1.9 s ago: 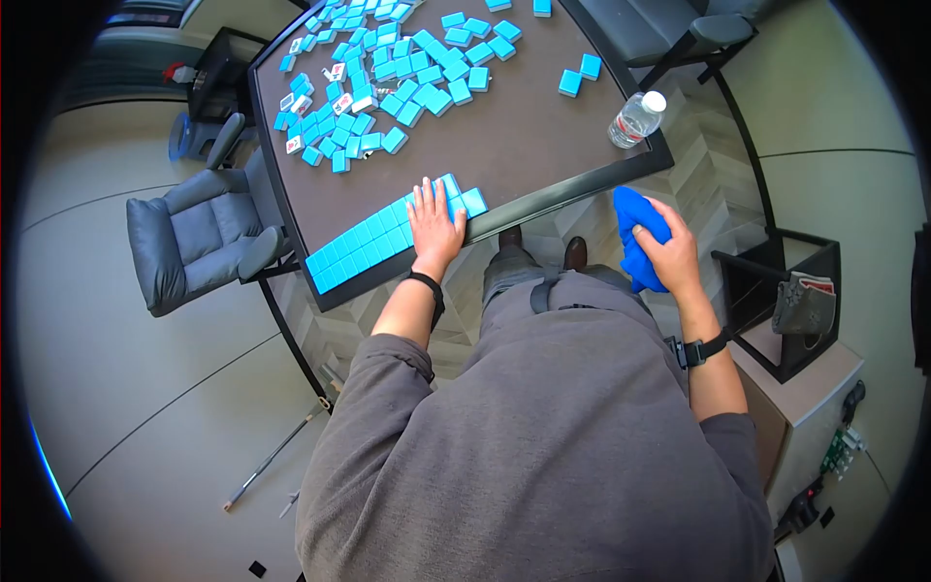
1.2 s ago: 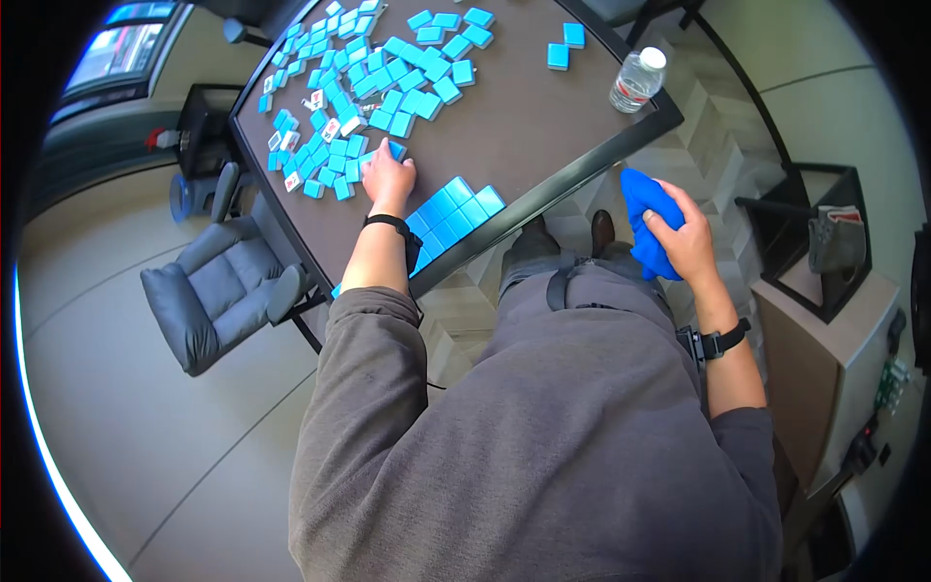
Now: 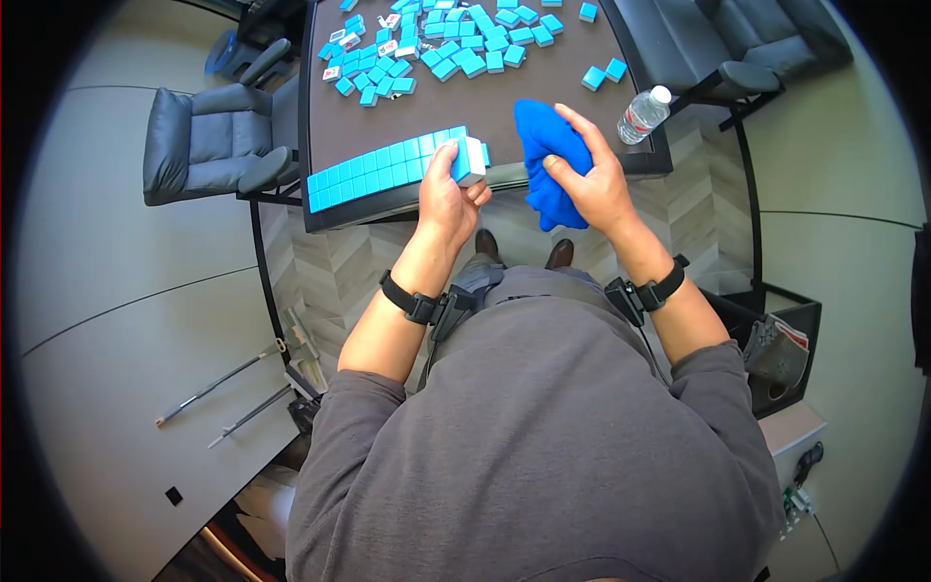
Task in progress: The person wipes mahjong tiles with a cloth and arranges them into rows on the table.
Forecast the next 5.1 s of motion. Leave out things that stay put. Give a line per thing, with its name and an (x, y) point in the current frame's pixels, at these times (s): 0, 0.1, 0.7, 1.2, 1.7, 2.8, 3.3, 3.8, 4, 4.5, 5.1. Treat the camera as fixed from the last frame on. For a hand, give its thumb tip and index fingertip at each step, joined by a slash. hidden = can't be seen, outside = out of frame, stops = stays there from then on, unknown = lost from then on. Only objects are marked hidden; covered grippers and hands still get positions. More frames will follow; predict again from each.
blue cloth: (551, 157) (504, 170) (514, 167) (498, 144) (494, 172) (464, 139) (505, 117) (521, 143) (510, 138) (404, 146) (396, 142)
turquoise and white mahjong tile: (468, 160) (463, 171) (433, 182) (421, 224) (370, 168) (385, 159) (397, 160) (396, 134) (401, 134) hidden hidden
left hand: (451, 144)/(461, 147) (451, 140)/(469, 139) (421, 156)/(434, 165) (418, 183)/(436, 195) (354, 148)/(374, 154) (369, 129)/(391, 139) (372, 121)/(407, 126) (378, 113)/(403, 122) (380, 118)/(409, 123) (407, 125)/(428, 123) (399, 115)/(428, 109)
right hand: (550, 160)/(556, 115) (515, 188)/(503, 131) (521, 174)/(522, 125) (501, 139)/(504, 102) (497, 169)/(496, 127) (475, 140)/(468, 101) (506, 106)/(514, 77) (521, 139)/(528, 106) (512, 136)/(517, 100) (428, 169)/(399, 127) (422, 181)/(388, 135)

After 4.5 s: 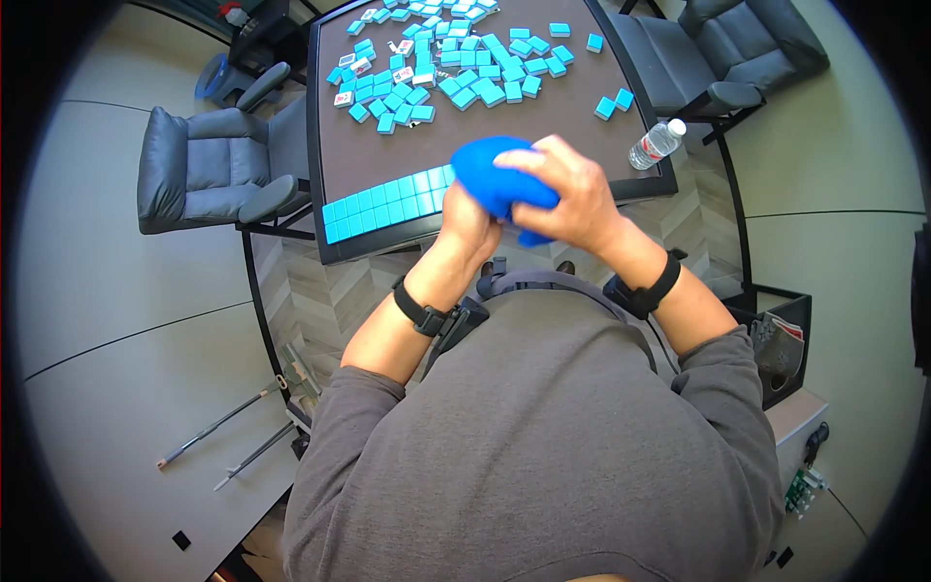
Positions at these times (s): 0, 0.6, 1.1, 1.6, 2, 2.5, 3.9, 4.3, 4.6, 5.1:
blue cloth: (502, 178) (504, 173) (577, 170) (543, 171) (567, 146) (555, 148) (569, 161) (500, 194) (587, 166) (600, 194)
turquoise and white mahjong tile: hidden hidden (469, 166) (492, 171) (492, 191) (495, 221) (492, 178) (490, 182) (489, 185) (498, 187)
left hand: (479, 155)/(498, 154) (474, 144)/(498, 141) (446, 141)/(469, 153) (468, 143)/(493, 156) (471, 149)/(486, 166) (486, 175)/(501, 186) (459, 145)/(492, 142) (462, 154)/(494, 146) (468, 151)/(494, 147) (477, 165)/(500, 154)
right hand: (520, 201)/(503, 158) (520, 212)/(507, 166) (585, 170)/(582, 136) (550, 195)/(547, 145) (568, 148)/(572, 112) (561, 156)/(562, 124) (569, 156)/(574, 126) (527, 217)/(516, 172) (585, 162)/(593, 133) (601, 185)/(607, 160)

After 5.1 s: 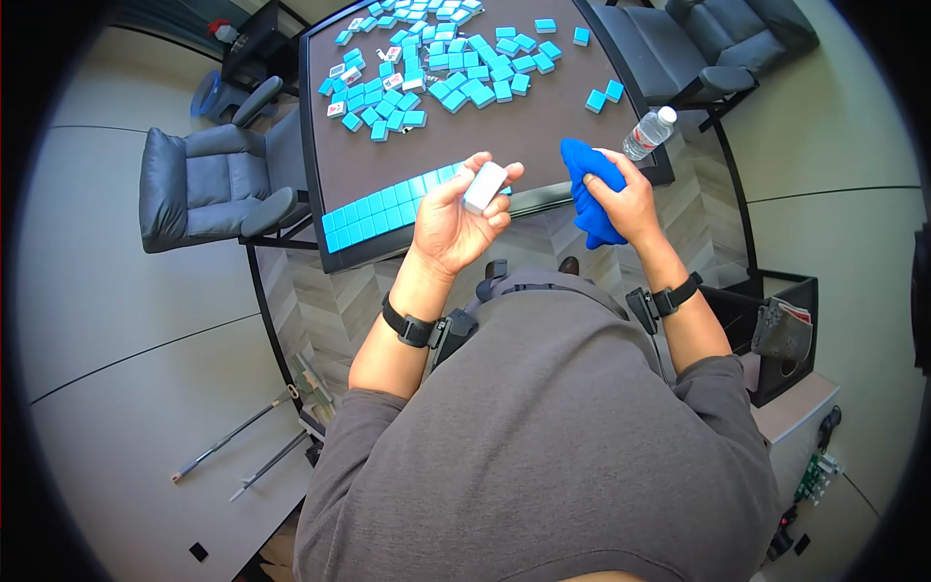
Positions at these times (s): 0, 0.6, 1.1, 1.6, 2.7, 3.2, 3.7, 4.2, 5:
blue cloth: (591, 188) (563, 169) (489, 171) (475, 200) (484, 200) (482, 196) (542, 181) (486, 190) (555, 169)
turquoise and white mahjong tile: (484, 188) (464, 193) (464, 198) hidden hidden hidden (451, 193) stops
left hand: (462, 167)/(484, 154) (418, 163)/(466, 146) (433, 171)/(460, 165) (440, 168)/(462, 157) (451, 171)/(473, 164) (449, 169)/(464, 172) (416, 164)/(446, 175) (447, 166)/(472, 158) (433, 172)/(454, 173)
right hand: (591, 178)/(596, 152) (566, 172)/(567, 137) (501, 190)/(490, 153) (495, 233)/(473, 191) (505, 222)/(489, 179) (502, 218)/(484, 176) (546, 181)/(544, 146) (504, 212)/(491, 165) (556, 167)/(559, 141)

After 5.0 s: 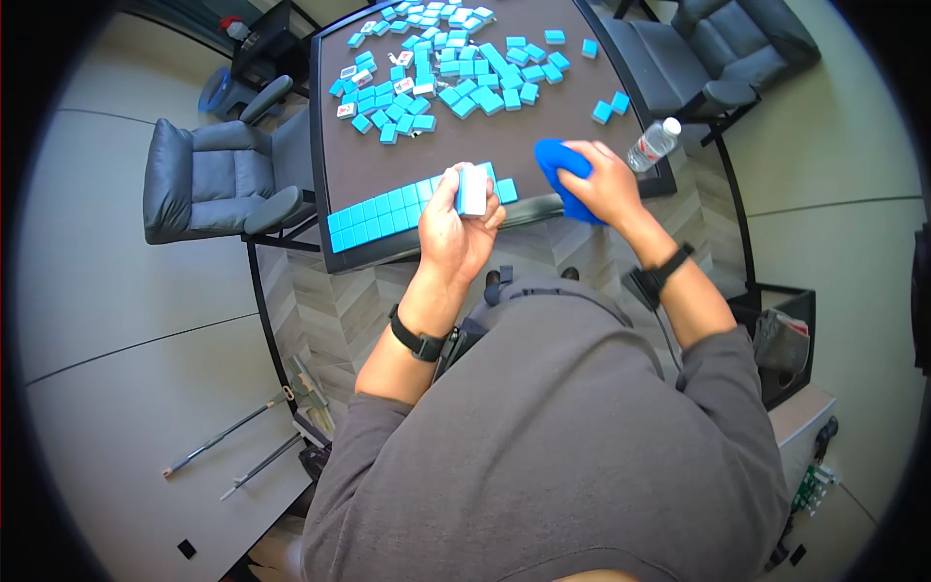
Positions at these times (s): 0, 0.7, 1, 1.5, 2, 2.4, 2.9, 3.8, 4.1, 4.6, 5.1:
blue cloth: (564, 175) (521, 165) (563, 181) (559, 178) (544, 170) (537, 165) (558, 187) (495, 203) (569, 173) (571, 189) (498, 193)
left hand: (449, 171)/(469, 173) (464, 172)/(485, 169) (440, 169)/(460, 148) (461, 168)/(477, 174) (453, 171)/(466, 173) (460, 171)/(488, 159) (457, 175)/(479, 183) (461, 173)/(488, 168) (459, 173)/(490, 168) (452, 181)/(473, 174) (450, 174)/(474, 176)
right hand: (566, 172)/(569, 148) (529, 176)/(524, 141) (560, 173)/(565, 147) (561, 180)/(563, 142) (543, 169)/(542, 137) (542, 169)/(543, 140) (563, 183)/(564, 152) (517, 227)/(499, 190) (568, 171)/(571, 142) (570, 187)/(570, 154) (516, 217)/(501, 180)

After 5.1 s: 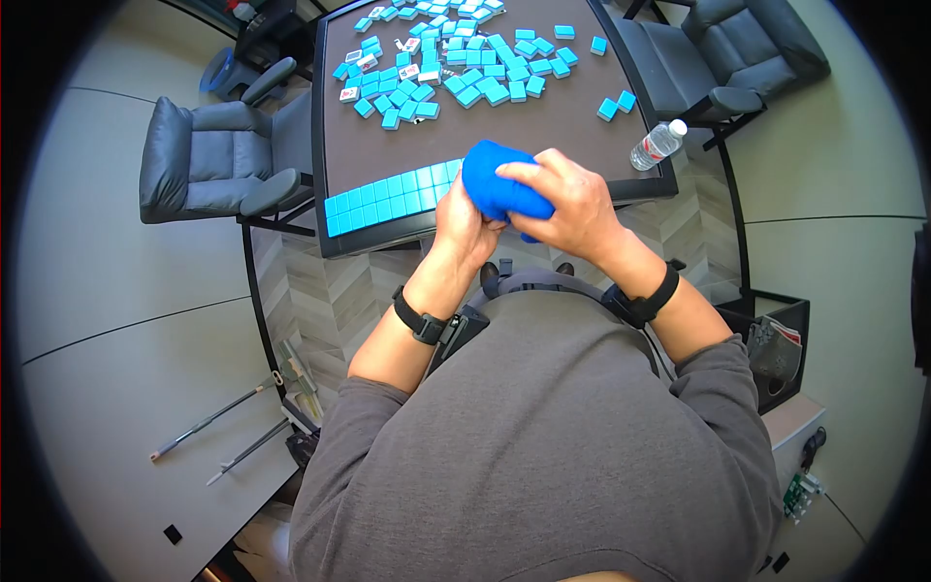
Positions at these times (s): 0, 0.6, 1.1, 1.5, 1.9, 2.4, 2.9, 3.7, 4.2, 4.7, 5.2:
blue cloth: (503, 182) (514, 175) (624, 225) (652, 284) (680, 314) (694, 347) (685, 296) (650, 315) (641, 322) (662, 250) (607, 177)
turquoise and white mahjong tile: (472, 186) (480, 179) (442, 223) (446, 209) (483, 161) (508, 157) stops
turquoise and white mahjong tile: (390, 119) (390, 119) (390, 119) (390, 119) (390, 119) (390, 119) (390, 119) (390, 119) (401, 133) (412, 149) (515, 191)
left hand: (453, 161)/(478, 164) (466, 166)/(483, 170) (426, 207)/(444, 207) (466, 210)/(441, 196) (498, 170)/(481, 146) (515, 169)/(507, 144) (517, 193)/(505, 157) (391, 131)/(376, 121) (412, 136)/(393, 128) (398, 140)/(416, 137) (503, 177)/(510, 163)
right hand: (520, 207)/(507, 169) (527, 191)/(520, 154) (621, 207)/(627, 192) (650, 267)/(656, 257) (681, 298)/(688, 290) (697, 330)/(706, 327) (686, 279)/(695, 271) (657, 295)/(668, 293) (646, 304)/(660, 301) (665, 236)/(676, 223) (611, 182)/(608, 149)

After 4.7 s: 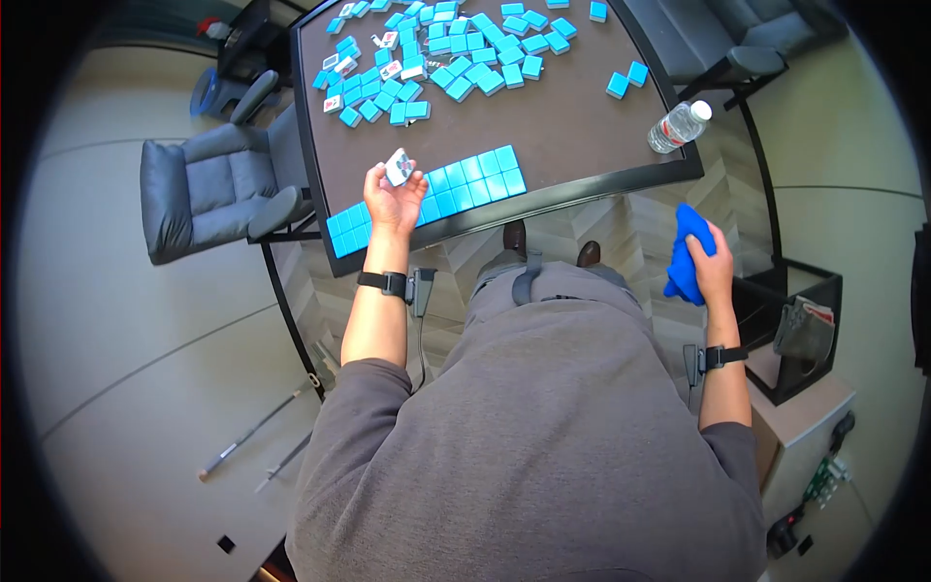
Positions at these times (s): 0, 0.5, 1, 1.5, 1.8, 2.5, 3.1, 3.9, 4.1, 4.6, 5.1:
blue cloth: (688, 253) (619, 200) (554, 265) (551, 239) (535, 187) (526, 230) (571, 186) (574, 182) (572, 190) (483, 248) (503, 209)
turquoise and white mahjong tile: (399, 167) (511, 224) (497, 218) (481, 212) (480, 240) (461, 217) (448, 204) (450, 202) (444, 201) (449, 203) (455, 205)
left hand: (381, 163)/(402, 153) (493, 213)/(501, 192) (499, 205)/(529, 189) (443, 184)/(473, 179) (444, 207)/(469, 203) (423, 193)/(455, 197) (410, 177)/(442, 188) (400, 179)/(441, 157) (397, 174)/(444, 157) (427, 177)/(462, 175) (423, 178)/(451, 172)
right hand: (691, 238)/(703, 221) (624, 205)/(618, 164) (565, 293)/(549, 254) (556, 254)/(557, 196) (535, 179)/(535, 137) (537, 245)/(520, 189) (569, 188)/(571, 139) (574, 179)/(573, 136) (574, 193)/(571, 148) (514, 276)/(477, 241) (526, 240)/(501, 193)

